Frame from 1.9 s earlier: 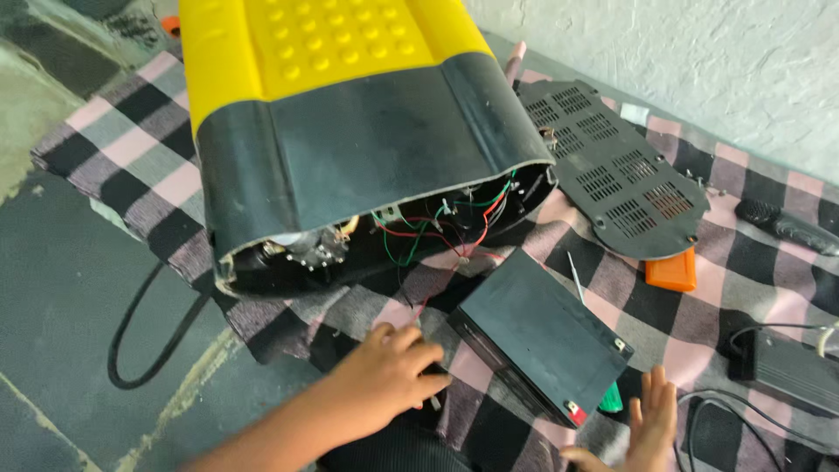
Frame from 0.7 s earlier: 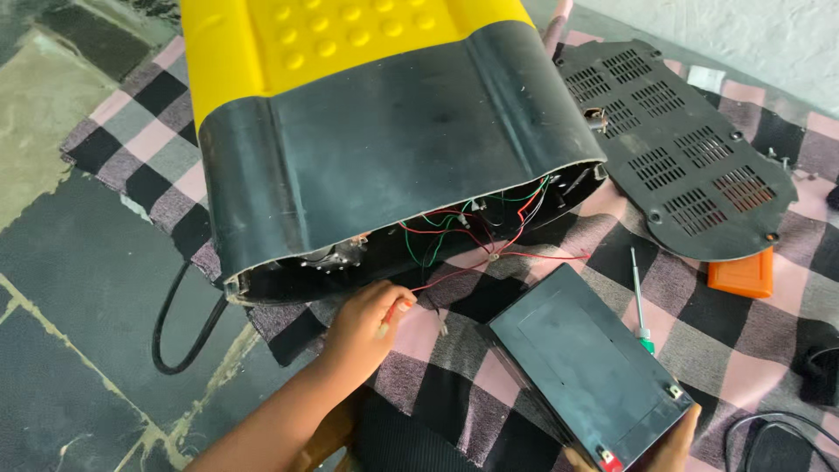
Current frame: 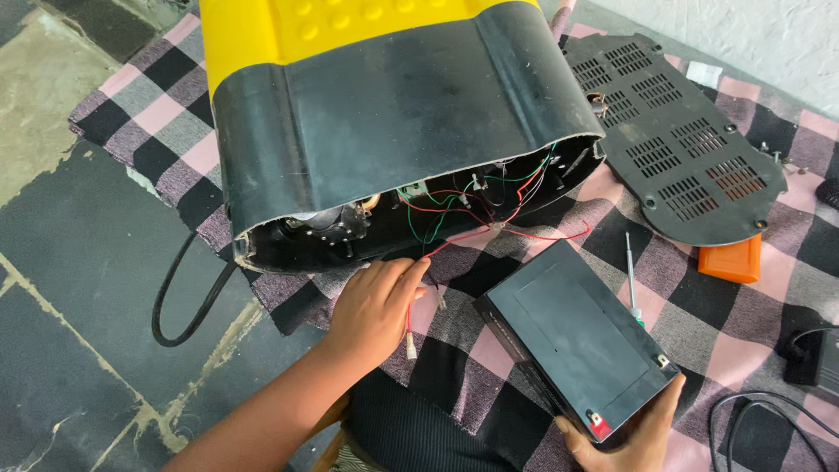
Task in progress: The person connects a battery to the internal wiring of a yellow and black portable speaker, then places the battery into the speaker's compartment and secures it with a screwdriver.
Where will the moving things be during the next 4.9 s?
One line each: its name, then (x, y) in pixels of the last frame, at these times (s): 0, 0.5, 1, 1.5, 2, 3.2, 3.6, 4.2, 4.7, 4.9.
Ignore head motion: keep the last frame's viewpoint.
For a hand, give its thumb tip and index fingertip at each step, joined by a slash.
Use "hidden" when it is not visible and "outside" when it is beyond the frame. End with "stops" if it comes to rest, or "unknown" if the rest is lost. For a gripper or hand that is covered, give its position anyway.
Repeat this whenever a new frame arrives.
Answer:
black rectangular battery: (578, 341) (578, 343) (578, 344) (572, 340) (565, 329) (587, 331) stops
red wire with spade connector: (426, 260) (427, 260) (429, 259) (402, 244) (497, 227) (632, 261) (639, 276) (641, 303) (574, 332) (535, 334)
black wire with spade connector: (434, 282) (434, 282) (434, 282) (434, 282) (434, 282) hidden (500, 302) (595, 376) (495, 313) (547, 330)
left hand: (425, 293)/(424, 260) (428, 295)/(426, 260) (424, 299)/(429, 261) (401, 287)/(400, 236) (486, 218)/(503, 189) (448, 276)/(483, 245) (485, 315)/(485, 305) (575, 377)/(591, 380) (494, 325)/(489, 318) (438, 282)/(438, 294)
right hand: (567, 417)/(688, 378) (567, 418)/(689, 379) (564, 419)/(687, 379) (560, 417)/(674, 367) (549, 415)/(665, 364) (669, 277)/(657, 257) (680, 301)/(665, 287) (677, 344)/(688, 330) (623, 404)/(620, 375) (581, 428)/(583, 401)

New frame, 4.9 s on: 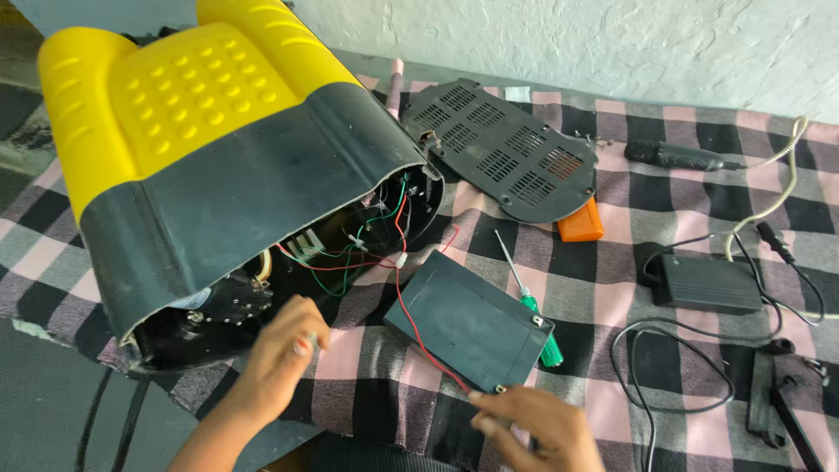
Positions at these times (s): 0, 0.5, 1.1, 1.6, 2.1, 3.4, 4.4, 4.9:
red wire with spade connector: (426, 351) (386, 404) (420, 329) (393, 316) (405, 318) (420, 334) (432, 358) (428, 330)
black wire with spade connector: (409, 345) (539, 341) (449, 266) stops
left hand: (309, 334)/(326, 344) (534, 352)/(526, 343) (481, 362)/(503, 333) (459, 378)/(477, 360) (471, 392)/(481, 376) (466, 386)/(477, 374) (485, 424)/(494, 411) (476, 399)/(482, 384)
right hand: (484, 423)/(478, 398) outside/(382, 432) (499, 386)/(513, 377) (512, 406)/(541, 370) (494, 433)/(574, 345) (502, 411)/(514, 394) (513, 420)/(519, 414) (504, 411)/(518, 407)

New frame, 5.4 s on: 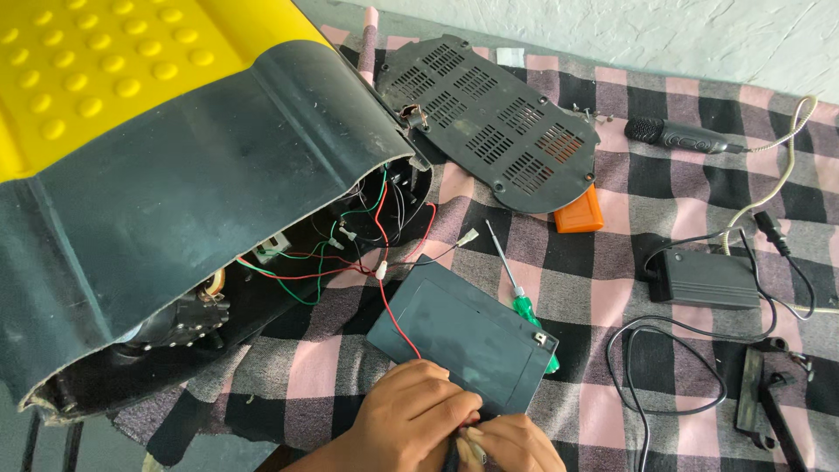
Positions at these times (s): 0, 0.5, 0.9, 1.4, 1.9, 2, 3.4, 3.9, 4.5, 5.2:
red wire with spade connector: (412, 347) (406, 349) (407, 357) (408, 355) (403, 354) (398, 351) (396, 358) (396, 355) (396, 351) (394, 324)
left hand: (472, 417)/(473, 401) (459, 420)/(461, 409) (451, 419)/(457, 414) (458, 413)/(463, 408) (460, 419)/(472, 408) (466, 423)/(472, 412) (457, 435)/(454, 419) (459, 428)/(457, 410) (455, 414)/(459, 397) (460, 413)/(461, 384)
right hand: (456, 430)/(479, 428) (470, 419)/(491, 419) (483, 423)/(495, 417) (493, 430)/(497, 403) (514, 413)/(516, 397) (523, 408)/(525, 398) (485, 415)/(503, 409) (482, 419)/(508, 378) (504, 403)/(510, 392) (548, 402)/(550, 403)

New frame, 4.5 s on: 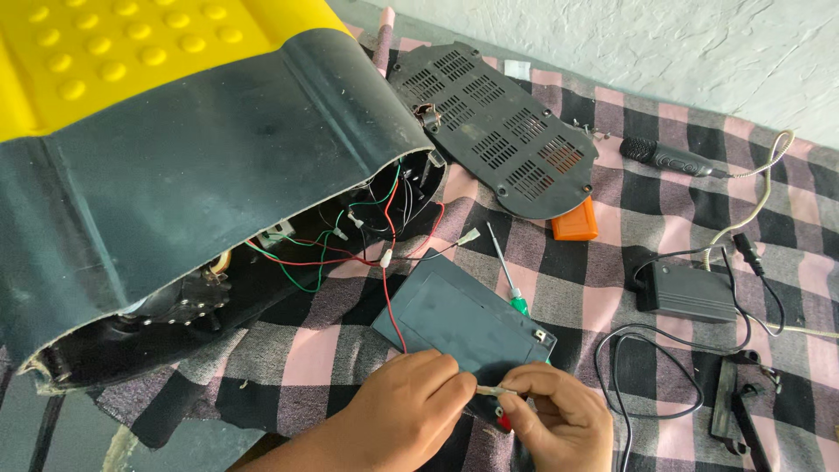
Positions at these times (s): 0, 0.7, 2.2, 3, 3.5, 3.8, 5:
black rectangular battery: (464, 328) (464, 328) (463, 331) (464, 332) (464, 328) (464, 333) (481, 341)
red wire with spade connector: (401, 342) (401, 316) (390, 312) (397, 317) (409, 327) (420, 337) (422, 352)
left hand: (459, 405)/(464, 387) (467, 401)/(469, 373) (472, 393)/(477, 392) (481, 401)/(484, 396) (493, 408)/(477, 408) (486, 424)/(483, 414) (375, 325)/(378, 310)
right hand: (503, 397)/(509, 387) (546, 398)/(547, 399) (525, 386)/(535, 378) (524, 388)/(534, 378) (523, 383)/(531, 375) (521, 386)/(530, 379) (597, 403)/(605, 396)

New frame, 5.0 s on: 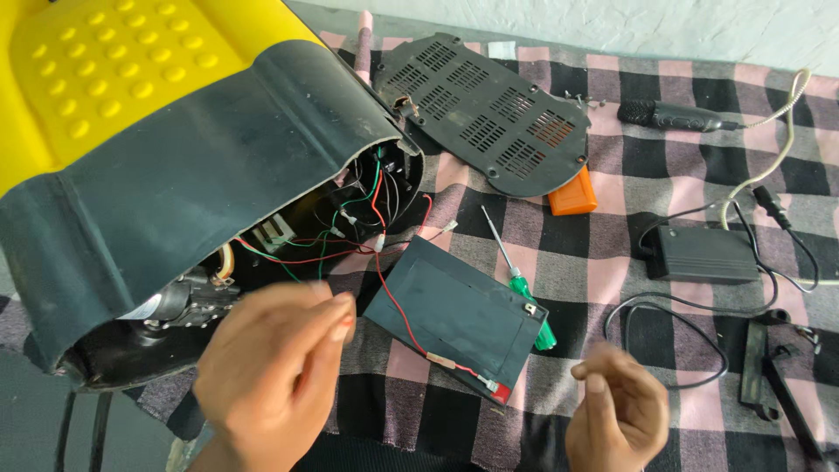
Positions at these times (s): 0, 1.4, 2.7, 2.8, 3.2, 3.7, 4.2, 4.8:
black rectangular battery: (456, 319) (456, 319) (456, 319) (456, 319) (456, 319) (476, 322) stops
red wire with spade connector: (410, 333) (410, 333) (425, 342) (433, 347) (445, 357) (413, 312) (427, 314) (496, 363)
black wire with spade connector: (413, 241) hidden hidden hidden hidden hidden hidden (433, 319)
left hand: (341, 312)/(335, 297) (471, 229)/(463, 222) (433, 368)/(440, 347) (438, 359)/(446, 345) (450, 363)/(453, 360) (479, 386)/(477, 383) (487, 389)/(489, 391) (451, 365)/(473, 306)
right hand: (604, 378)/(612, 370) (588, 360)/(592, 358) (559, 382)/(571, 376) (554, 374)/(563, 369) (523, 367)/(542, 343) (520, 386)/(544, 341) (516, 386)/(543, 340) (517, 377)/(540, 344)

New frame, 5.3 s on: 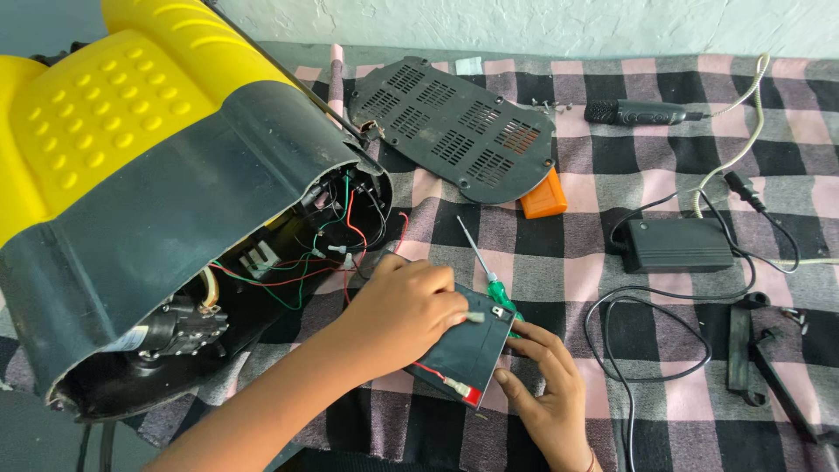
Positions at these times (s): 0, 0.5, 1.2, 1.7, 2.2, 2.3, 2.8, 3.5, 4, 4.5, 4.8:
black wire with spade connector: (443, 308) (460, 300) (462, 299) (465, 298) (466, 297) (465, 297) (462, 296) stops
left hand: (460, 320)/(457, 318) (467, 310)/(463, 306) (467, 306)/(464, 306) (474, 309)/(465, 308) (477, 309)/(468, 308) (477, 309)/(470, 307) (455, 305)/(465, 281) (458, 302)/(461, 292) (457, 304)/(448, 303) (467, 308)/(463, 303) (452, 307)/(458, 293)
right hand: (492, 372)/(508, 342) (496, 372)/(509, 342) (496, 371)/(508, 344) (494, 375)/(511, 360) (495, 375)/(509, 368) (495, 375)/(510, 370) (506, 372)/(509, 365) (499, 378)/(509, 369) (497, 377)/(506, 367) (499, 381)/(507, 369) (499, 376)/(510, 349)

